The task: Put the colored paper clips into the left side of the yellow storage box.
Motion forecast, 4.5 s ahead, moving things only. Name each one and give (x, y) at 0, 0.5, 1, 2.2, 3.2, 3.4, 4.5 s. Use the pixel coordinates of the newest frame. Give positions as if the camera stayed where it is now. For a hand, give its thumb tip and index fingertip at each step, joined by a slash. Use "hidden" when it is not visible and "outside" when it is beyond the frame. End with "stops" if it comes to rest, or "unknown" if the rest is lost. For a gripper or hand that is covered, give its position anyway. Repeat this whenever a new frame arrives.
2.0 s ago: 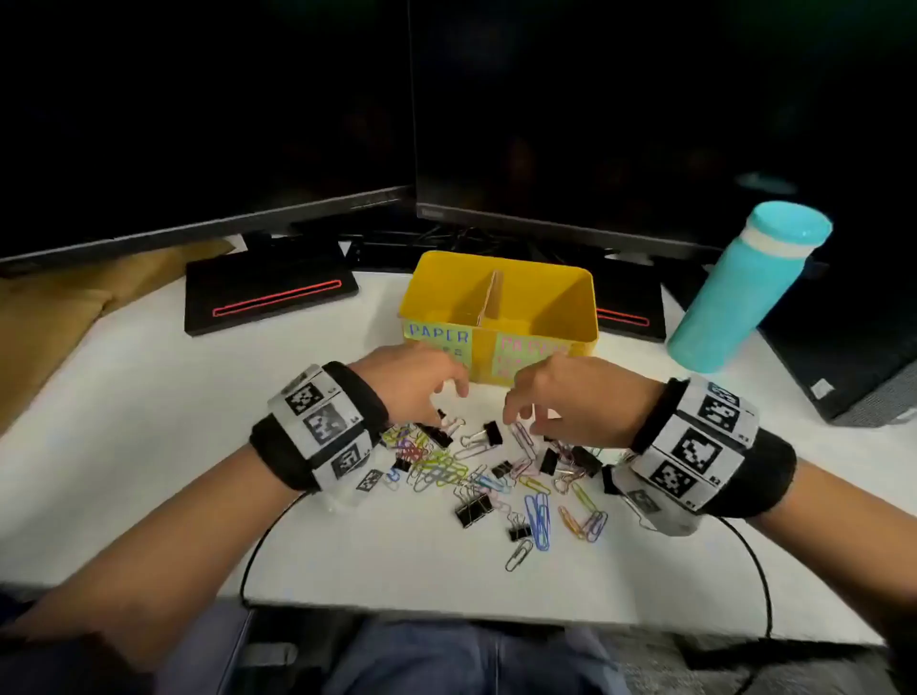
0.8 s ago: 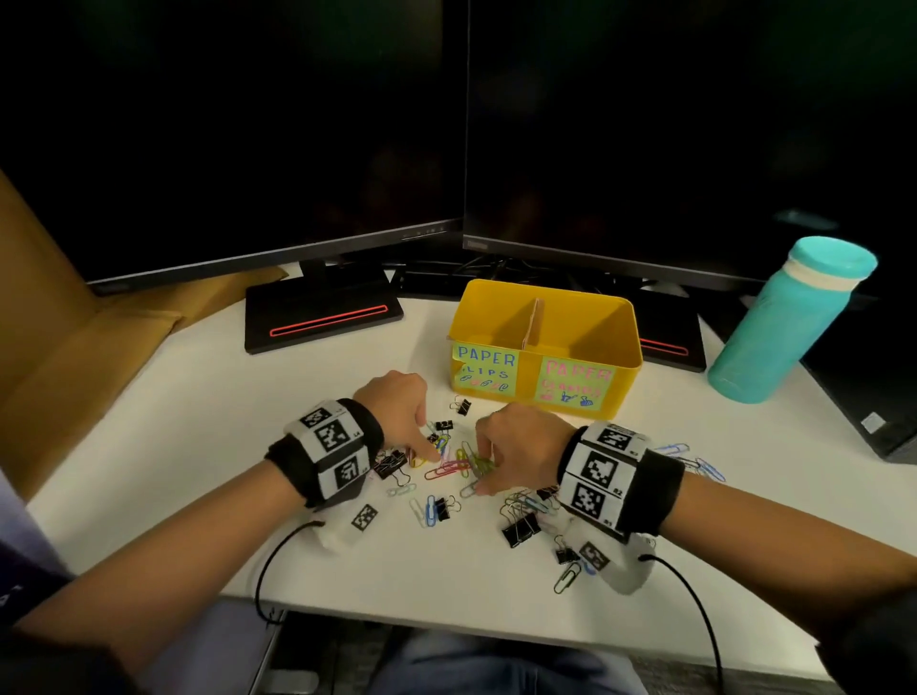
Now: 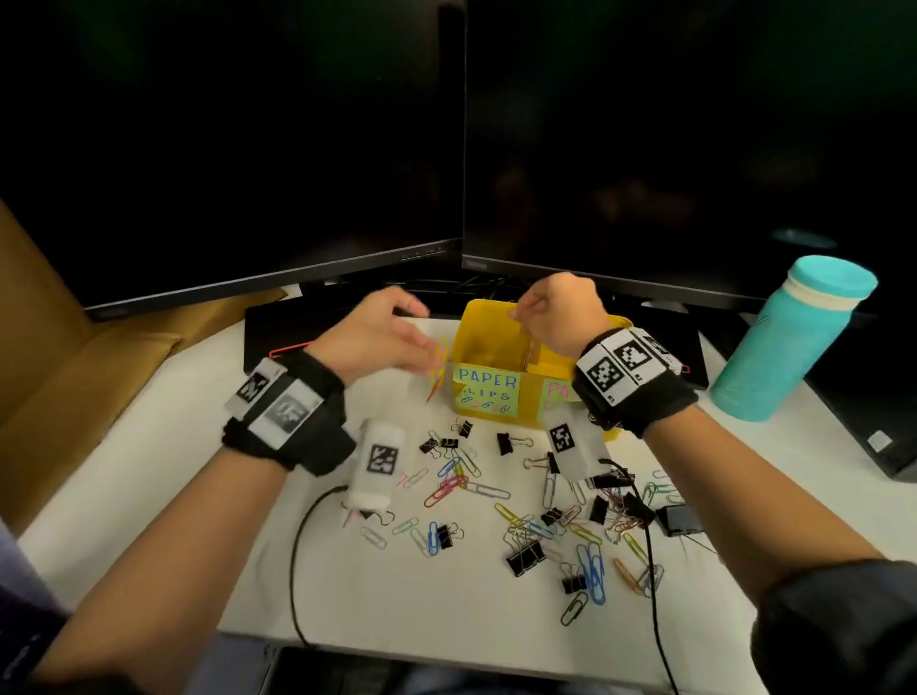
left hand: (439, 366)/(428, 317) (405, 503)/(394, 462) (398, 438)/(396, 434) (410, 512)/(408, 458) (479, 344)/(468, 342) (444, 371)/(440, 367) (360, 540)/(376, 469)
right hand: (511, 311)/(516, 318) (488, 468)/(457, 474) (494, 457)/(455, 455) (456, 493)/(466, 473) (513, 322)/(515, 321) (519, 323)/(505, 333) (470, 456)/(426, 453)

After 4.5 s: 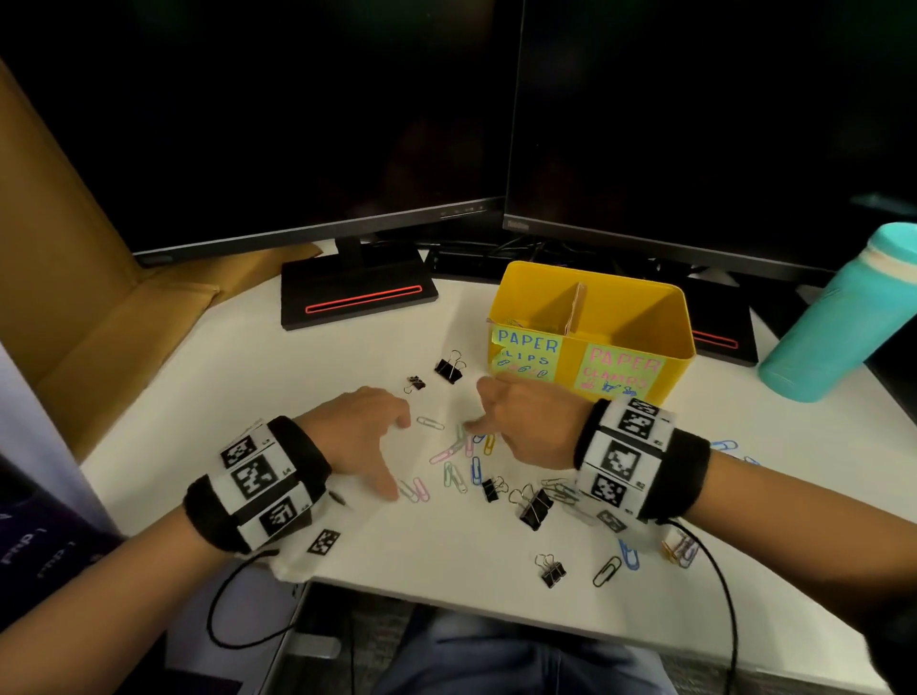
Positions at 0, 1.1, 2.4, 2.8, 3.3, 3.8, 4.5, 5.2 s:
left hand: (396, 491)/(411, 425) (453, 469)/(441, 466) (461, 491)/(478, 429) (455, 484)/(468, 433) (457, 462)/(446, 460) (495, 310)/(484, 310) (454, 512)/(452, 460) (463, 479)/(448, 484)
right hand: (506, 418)/(461, 413) (473, 470)/(468, 449) (508, 517)/(498, 508) (492, 472)/(493, 442) (471, 481)/(486, 461) (533, 351)/(535, 352) (506, 472)/(510, 467) (489, 474)/(491, 471)

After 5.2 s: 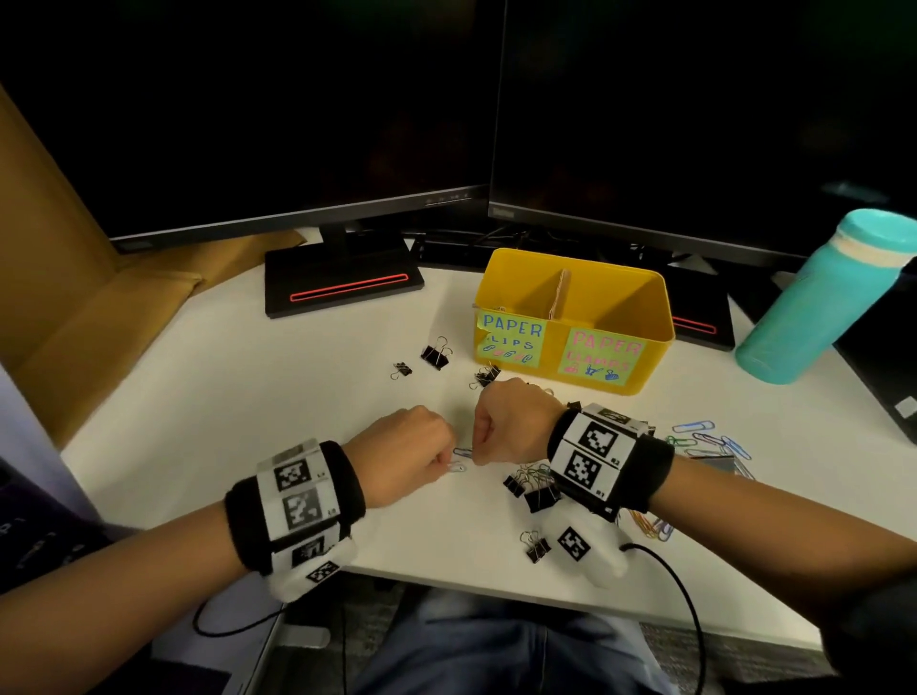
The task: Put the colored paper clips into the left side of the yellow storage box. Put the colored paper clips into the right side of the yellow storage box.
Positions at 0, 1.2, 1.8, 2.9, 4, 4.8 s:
dark green paper clip: (588, 547) (588, 547) (588, 547) (588, 547) (588, 547) (566, 475)
medium black binder clip: (542, 497) (542, 497) (513, 488) (458, 456) stops
large blue paper clip: (608, 517) (608, 517) (608, 517) (606, 438) hidden hidden
left hand: (449, 461)/(435, 467) (492, 262)/(497, 265) (529, 484)/(530, 483) (527, 312)/(526, 313) (548, 437)/(562, 427) (533, 406)/(522, 416)
right hand: (475, 456)/(477, 454) (540, 277)/(534, 284) (654, 483)/(641, 473) (614, 461)/(616, 460) (614, 474)/(571, 449) (571, 473)/(569, 471)

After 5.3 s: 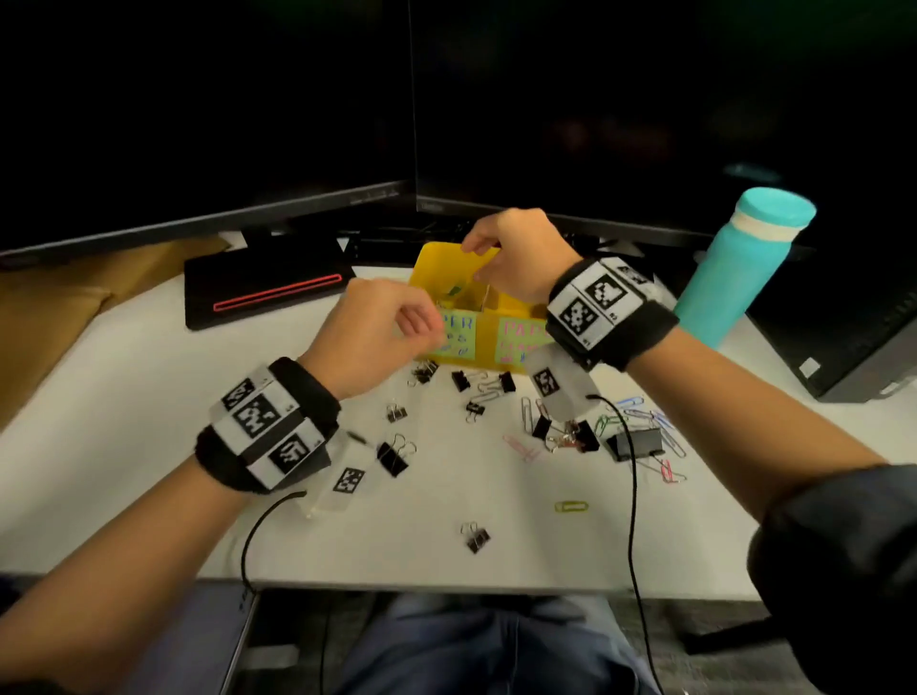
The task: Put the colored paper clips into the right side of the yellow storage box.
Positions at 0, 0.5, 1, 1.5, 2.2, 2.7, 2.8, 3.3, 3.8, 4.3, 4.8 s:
small black binder clip: (476, 537) (454, 490) (450, 465) (447, 439) stops
yellow paper clip: (572, 506) (572, 506) (572, 506) (572, 506) (572, 506) (572, 506) (572, 506) (572, 506) (563, 480) hidden hidden
left hand: (448, 335)/(445, 334) (471, 491)/(474, 478) (544, 445)/(542, 413) (510, 406)/(515, 380) (512, 426)/(539, 398) (497, 467)/(530, 435) (491, 464)/(520, 435) (501, 489)/(502, 457) (510, 454)/(500, 452) (453, 281)/(442, 274) (497, 452)/(497, 427)
right hand: (481, 270)/(463, 261) (579, 523)/(588, 502) (582, 449)/(581, 420) (612, 438)/(605, 403) (605, 445)/(589, 441) (611, 463)/(577, 418) (618, 470)/(590, 418) (583, 494)/(552, 470) (534, 471)/(535, 459) (518, 401)/(513, 405) (524, 369)/(532, 372)

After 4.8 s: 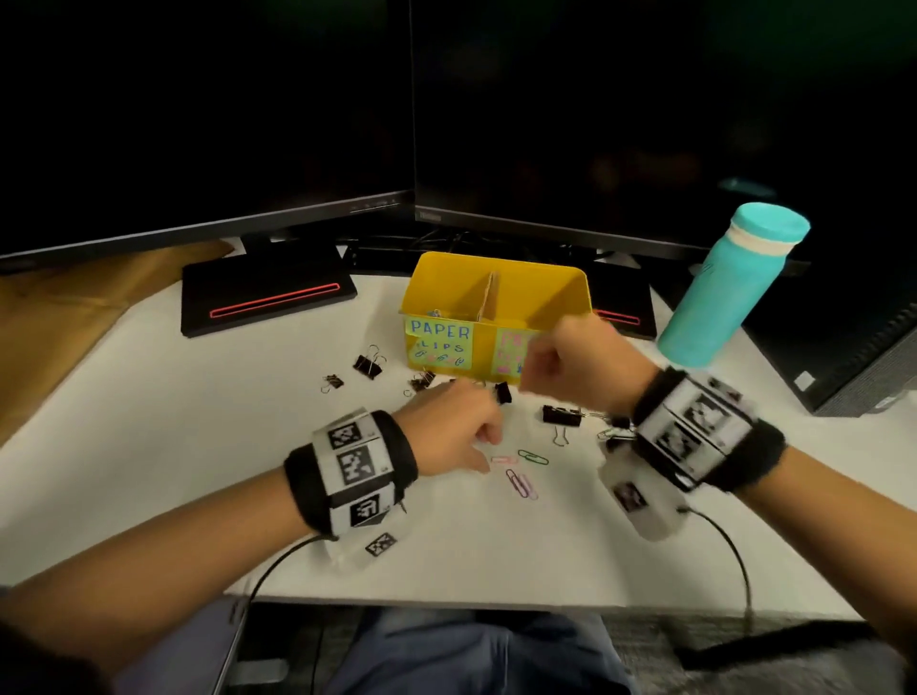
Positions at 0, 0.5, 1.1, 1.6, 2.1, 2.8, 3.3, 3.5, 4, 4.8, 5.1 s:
large black binder clip: hidden hidden (623, 432) (623, 432) (614, 440) (532, 480) stops
left hand: (494, 464)/(494, 439) (480, 450)/(488, 452) (474, 476)/(463, 481) (467, 392)/(452, 398) (475, 303)/(462, 309) (487, 407)/(474, 421) (473, 402)/(464, 417) (449, 280)/(449, 286) (387, 301)/(396, 305) (579, 431)/(593, 426) (562, 443)/(597, 441)
right hand: (521, 381)/(528, 384) (525, 480)/(535, 475) (542, 368)/(538, 368) (477, 280)/(462, 290) (617, 452)/(630, 435) (680, 421)/(665, 415) (643, 441)/(634, 434) (650, 450)/(643, 437) (486, 258)/(484, 252) (640, 411)/(626, 404) (617, 407)/(590, 375)

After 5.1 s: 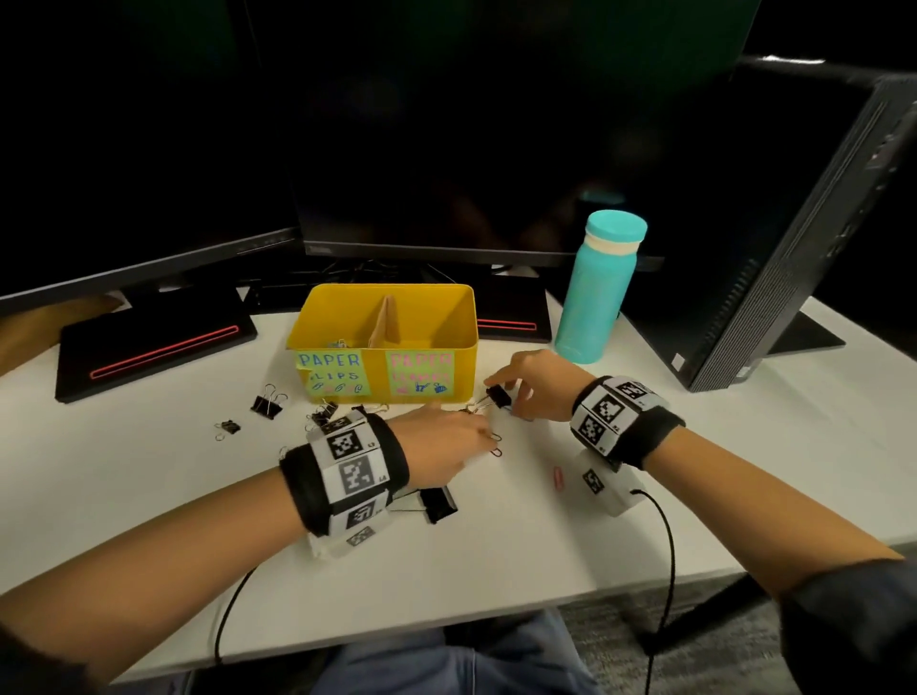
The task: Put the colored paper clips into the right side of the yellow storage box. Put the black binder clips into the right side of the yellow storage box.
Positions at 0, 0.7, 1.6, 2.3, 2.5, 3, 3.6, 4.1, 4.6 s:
medium black binder clip: (288, 505) (288, 505) (288, 505) (288, 505) (288, 505) (288, 505) (307, 513) (300, 478) (375, 349)
large black binder clip: (437, 502) (437, 502) (437, 502) (437, 502) (437, 502) (437, 502) (428, 498) (437, 440) (451, 310)
black binder clip: (266, 407) (266, 407) hidden (282, 430) (276, 448) (297, 460) hidden hidden hidden
wide black binder clip: (454, 415) (454, 415) (454, 415) (454, 415) (437, 440) (434, 462) (418, 473) (437, 437) (449, 307)
red paper clip: (559, 477) (557, 466) (412, 328) hidden hidden hidden hidden hidden hidden
left hand: (459, 453)/(496, 446) (491, 446)/(491, 451) (334, 324)/(331, 323) (305, 439)/(318, 418) (303, 462)/(327, 432) (249, 437)/(277, 411) (323, 534)/(359, 448) (296, 489)/(317, 476) (379, 361)/(383, 342)
right hand: (514, 411)/(488, 383) (559, 484)/(532, 458) (413, 330)/(420, 327) (485, 407)/(464, 401) (474, 424)/(448, 434) (483, 423)/(451, 410) (390, 536)/(391, 440) (432, 467)/(419, 440) (443, 333)/(443, 301)

